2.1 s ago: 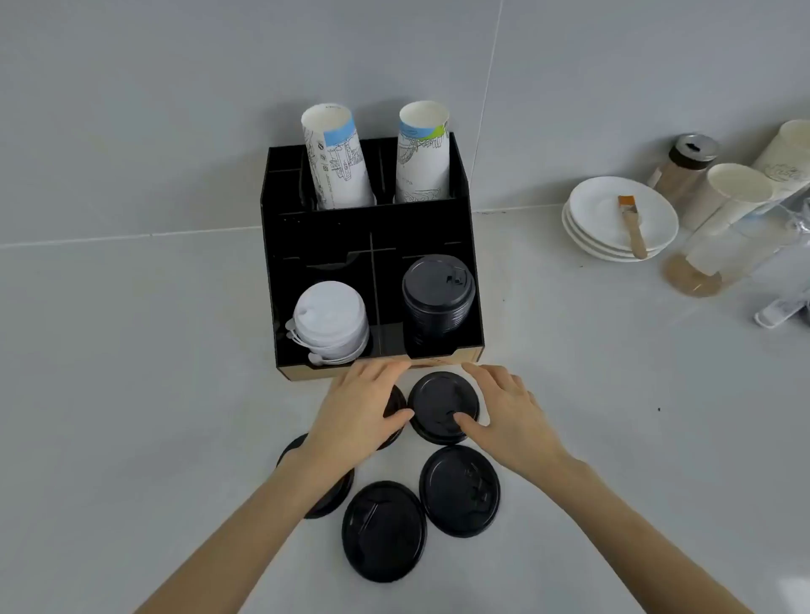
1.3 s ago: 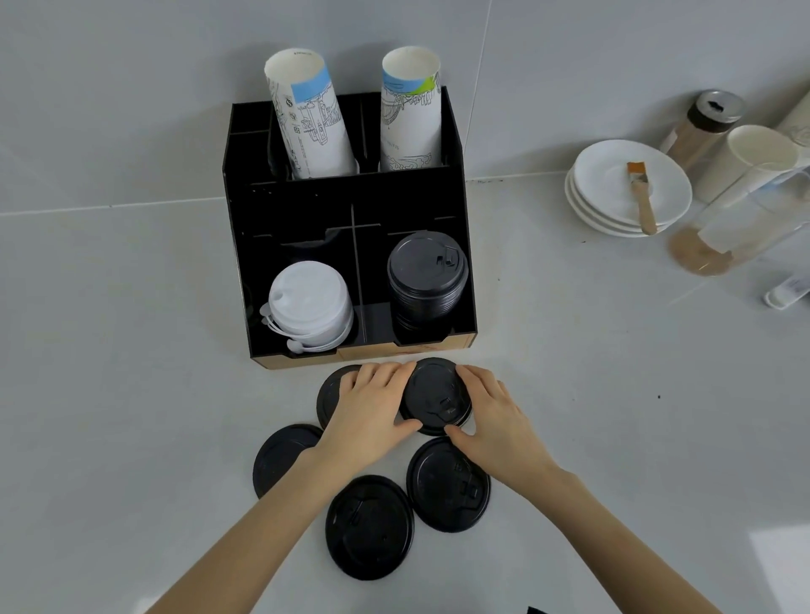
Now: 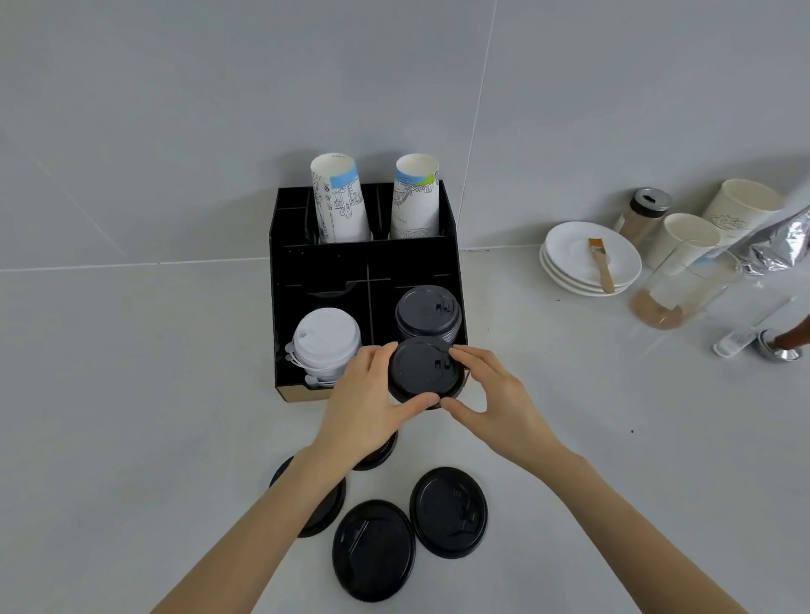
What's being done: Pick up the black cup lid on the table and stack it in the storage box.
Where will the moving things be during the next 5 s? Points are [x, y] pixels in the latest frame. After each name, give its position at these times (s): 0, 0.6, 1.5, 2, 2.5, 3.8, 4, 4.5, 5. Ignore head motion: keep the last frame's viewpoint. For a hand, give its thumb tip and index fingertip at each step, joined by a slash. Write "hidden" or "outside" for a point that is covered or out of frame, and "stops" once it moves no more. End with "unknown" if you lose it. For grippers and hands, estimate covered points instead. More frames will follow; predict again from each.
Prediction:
black cup lid: [427, 371] [430, 304] [428, 311] [428, 311] [428, 311] [428, 311] [428, 311] hidden hidden
black cup lid: [448, 511] [448, 511] [448, 511] [448, 511] [449, 510] [446, 397] [446, 360] [431, 304] [428, 306]
left hand: [436, 391]/[402, 333] [436, 321]/[405, 275] [429, 329]/[398, 278] [415, 391]/[401, 341] [445, 525]/[439, 449] [439, 417]/[426, 356] [435, 376]/[426, 322] [422, 324]/[415, 282] [420, 323]/[412, 287]
right hand: [441, 390]/[446, 342] [449, 319]/[451, 281] [450, 326]/[455, 291] [469, 405]/[464, 368] [461, 509]/[463, 450] [458, 418]/[457, 351] [454, 376]/[453, 317] [441, 324]/[439, 278] [436, 323]/[434, 289]

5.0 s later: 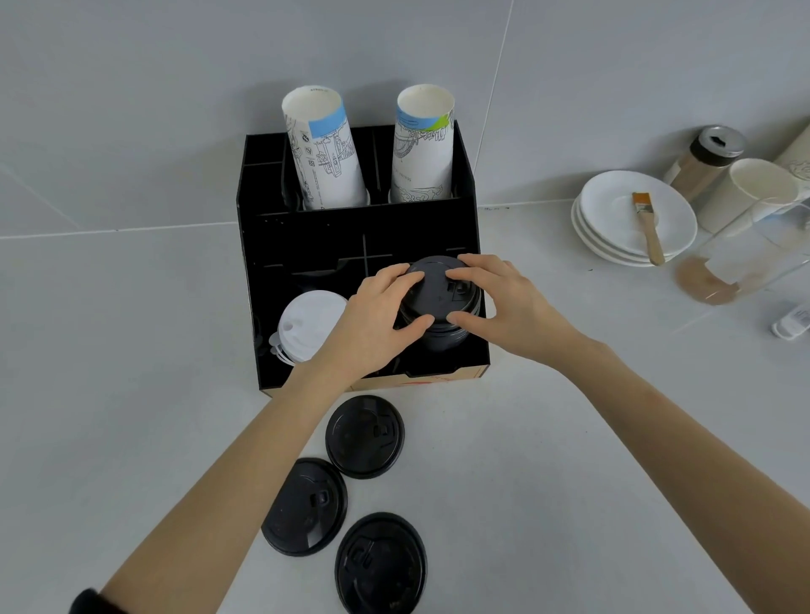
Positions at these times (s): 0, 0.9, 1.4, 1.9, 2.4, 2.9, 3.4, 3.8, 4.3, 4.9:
black cup lid: [364, 437] [364, 437] [364, 437] [364, 437] [365, 437] [369, 436] [403, 395] [433, 332] [442, 293] [441, 296]
left hand: [430, 315]/[420, 267] [430, 324]/[424, 277] [417, 333]/[413, 283] [370, 415]/[372, 372] [353, 463]/[333, 399] [356, 460]/[339, 399] [387, 424]/[371, 357] [414, 357]/[399, 296] [428, 320]/[408, 265] [427, 320]/[408, 265]
right hand: [450, 315]/[447, 270] [459, 330]/[456, 286] [457, 329]/[453, 281] [409, 415]/[397, 366] [384, 467]/[379, 402] [388, 458]/[381, 402] [429, 424]/[424, 368] [456, 358]/[456, 307] [460, 319]/[463, 276] [457, 324]/[464, 279]

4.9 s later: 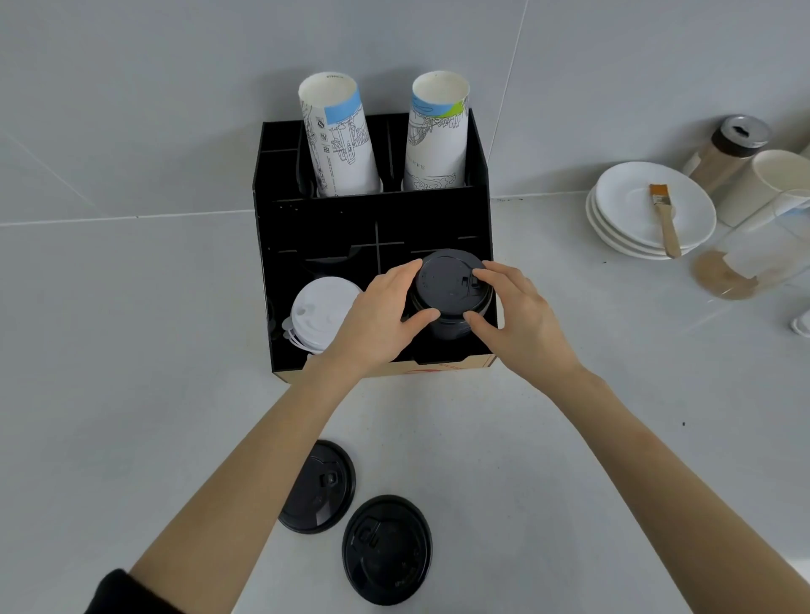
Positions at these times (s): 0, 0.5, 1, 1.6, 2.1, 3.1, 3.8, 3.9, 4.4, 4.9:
black cup lid: [316, 486] [316, 486] [316, 486] [311, 488] [313, 487] [388, 385] [447, 281] stops
left hand: [437, 306]/[419, 252] [434, 306]/[415, 244] [364, 355]/[358, 306] [302, 489]/[291, 430] [314, 515]/[289, 438] [386, 411]/[364, 339] [437, 310]/[419, 247] [440, 306]/[424, 245] stops
right hand: [467, 311]/[475, 267] [469, 307]/[480, 251] [434, 352]/[435, 293] [349, 474]/[334, 418] [338, 498]/[322, 440] [416, 407]/[413, 358] [472, 309]/[474, 265] [473, 305]/[476, 263] [472, 308]/[477, 270] [468, 310]/[477, 261]

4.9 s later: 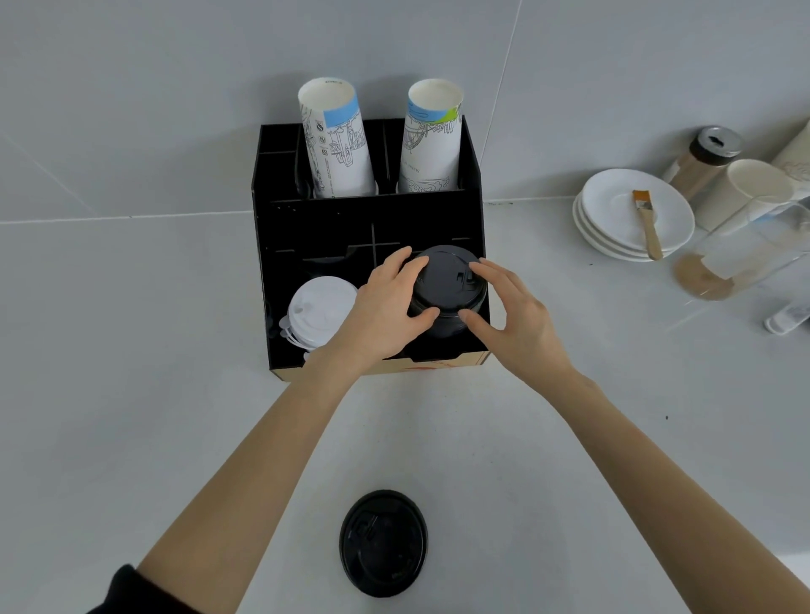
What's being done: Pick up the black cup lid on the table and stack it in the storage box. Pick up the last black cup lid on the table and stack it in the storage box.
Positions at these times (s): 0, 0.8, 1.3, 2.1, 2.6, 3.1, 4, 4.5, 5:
black cup lid: [382, 543] [382, 543] [382, 543] [390, 500] [402, 484] [401, 488] [425, 363] [450, 292] [445, 275]
left hand: [435, 306]/[422, 250] [375, 408]/[364, 346] [368, 532]/[347, 459] [376, 521]/[354, 451] [377, 501]/[368, 448] [398, 517]/[374, 442] [402, 390]/[395, 326] [428, 319]/[427, 260] [421, 294]/[430, 238]
right hand: [463, 308]/[470, 261] [422, 419]/[418, 361] [413, 529]/[397, 464] [405, 529]/[396, 465] [419, 510]/[413, 446] [407, 523]/[414, 448] [443, 397]/[458, 336] [463, 332]/[487, 276] [447, 309]/[481, 265]

